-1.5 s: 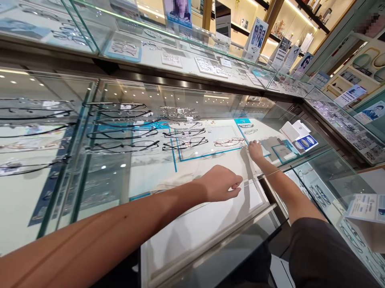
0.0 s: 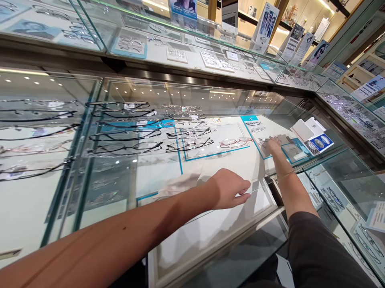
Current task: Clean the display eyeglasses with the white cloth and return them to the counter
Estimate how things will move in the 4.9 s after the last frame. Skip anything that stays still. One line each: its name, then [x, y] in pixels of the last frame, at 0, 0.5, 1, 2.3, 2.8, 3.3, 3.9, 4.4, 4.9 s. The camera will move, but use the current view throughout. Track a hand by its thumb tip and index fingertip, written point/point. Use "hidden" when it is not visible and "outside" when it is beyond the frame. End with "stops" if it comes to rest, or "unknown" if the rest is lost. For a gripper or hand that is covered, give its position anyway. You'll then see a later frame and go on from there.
left hand: [247, 195]/[237, 195] [248, 196]/[237, 195] [246, 196]/[236, 198] [247, 198]/[238, 199] [247, 197]/[237, 200] [247, 196]/[237, 197] [246, 197]/[237, 198] [246, 197]/[236, 198] [240, 190]/[238, 192]

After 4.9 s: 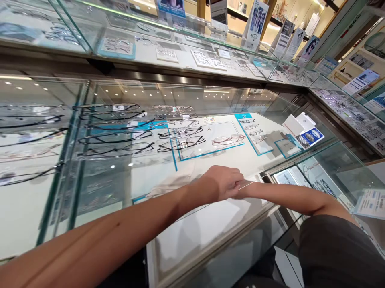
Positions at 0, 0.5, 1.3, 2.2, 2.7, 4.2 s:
pink-framed eyeglasses: [228, 140] [228, 140] [263, 209] [261, 145] stops
left hand: [235, 186]/[233, 188] [235, 180]/[234, 184] [246, 186]/[233, 186] [250, 187]/[231, 189] stops
right hand: [229, 198]/[230, 198] [239, 147]/[233, 150] [277, 220]/[266, 211] [262, 152]/[263, 150] [266, 152]/[265, 149] [261, 147]/[266, 147]

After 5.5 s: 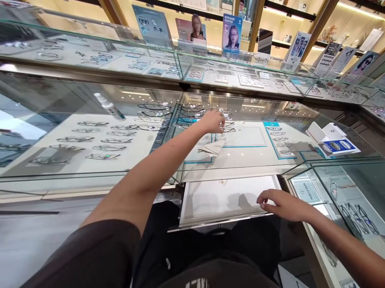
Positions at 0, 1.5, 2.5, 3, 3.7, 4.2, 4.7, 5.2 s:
dark thin-framed eyeglasses: [225, 130] [233, 181] [258, 153] [258, 152] [260, 156] stops
dark thin-framed eyeglasses: [226, 125] [238, 174] [259, 149] stops
left hand: [221, 130]/[221, 127] [160, 141]/[154, 147] [155, 143]/[148, 151] stops
right hand: [260, 205]/[258, 206] [254, 175]/[252, 176] [266, 152]/[262, 153] [265, 152]/[262, 153] [268, 155]/[266, 156] [269, 158]/[269, 158] [266, 149]/[265, 148] [265, 148]/[263, 150]

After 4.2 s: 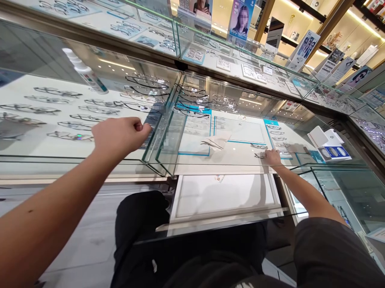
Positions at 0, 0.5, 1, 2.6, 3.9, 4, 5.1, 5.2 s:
thin metal eyeglasses: [224, 106] [224, 106] [224, 106] [224, 106] [220, 102] [221, 102] [243, 144] [248, 138]
left hand: [145, 126]/[139, 136] [145, 127]/[139, 137] [145, 128]/[138, 136] [149, 127]/[142, 135] [150, 123]/[151, 124] [151, 123]/[152, 125] [148, 126]/[143, 128] [148, 127]/[142, 129]
right hand: [265, 156]/[265, 157] [264, 147]/[262, 146] [263, 146]/[259, 148] unknown

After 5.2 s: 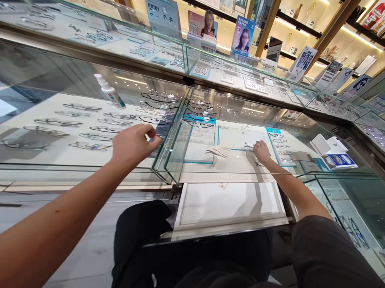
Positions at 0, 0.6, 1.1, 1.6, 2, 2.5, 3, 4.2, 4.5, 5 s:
thin metal eyeglasses: [250, 146] [257, 145] [257, 144] stops
light gold metal eyeglasses: [233, 112] [233, 112] [233, 112] [233, 112] [233, 112] [233, 112] [229, 109] [232, 167] [247, 145] [256, 137]
left hand: [157, 137]/[151, 139] [155, 139]/[148, 141] [154, 138]/[147, 140] [153, 138]/[147, 140] [154, 137]/[149, 139] [155, 134]/[154, 136] [159, 130]/[158, 132] [156, 130]/[155, 133] [156, 133]/[152, 135] [151, 135]/[148, 138]
right hand: [255, 149]/[252, 152] [261, 148]/[258, 148] [261, 148]/[258, 147] [261, 146]/[257, 144] [241, 154]/[240, 155] [226, 143]/[236, 148] [228, 113]/[230, 113] [231, 178]/[232, 167] [246, 149]/[248, 142] [255, 138]/[256, 137]

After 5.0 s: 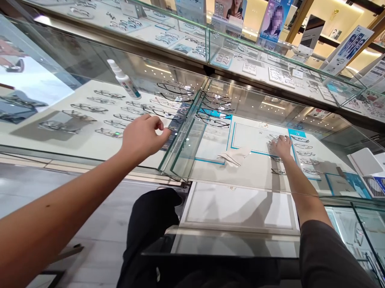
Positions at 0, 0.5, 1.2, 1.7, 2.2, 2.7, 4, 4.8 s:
white cloth: [233, 158] [233, 158] [233, 158] [233, 158] [233, 158] [233, 158] [116, 123] [117, 126]
black-framed eyeglasses: [213, 122] [213, 122] [213, 122] [213, 122] [217, 118] [217, 113] [240, 155] [240, 153]
left hand: [165, 129]/[162, 132] [163, 130]/[158, 133] [168, 128]/[164, 131] [174, 125]/[172, 129] [178, 125]/[176, 129] [177, 125]/[178, 128] [123, 123]/[118, 122] [122, 124]/[115, 121]
right hand: [273, 140]/[275, 138] [273, 138]/[273, 140] [238, 163]/[236, 162] [199, 181]/[205, 183] [218, 119]/[222, 118] [224, 112]/[223, 115] [245, 157]/[243, 156] [243, 154]/[242, 152]

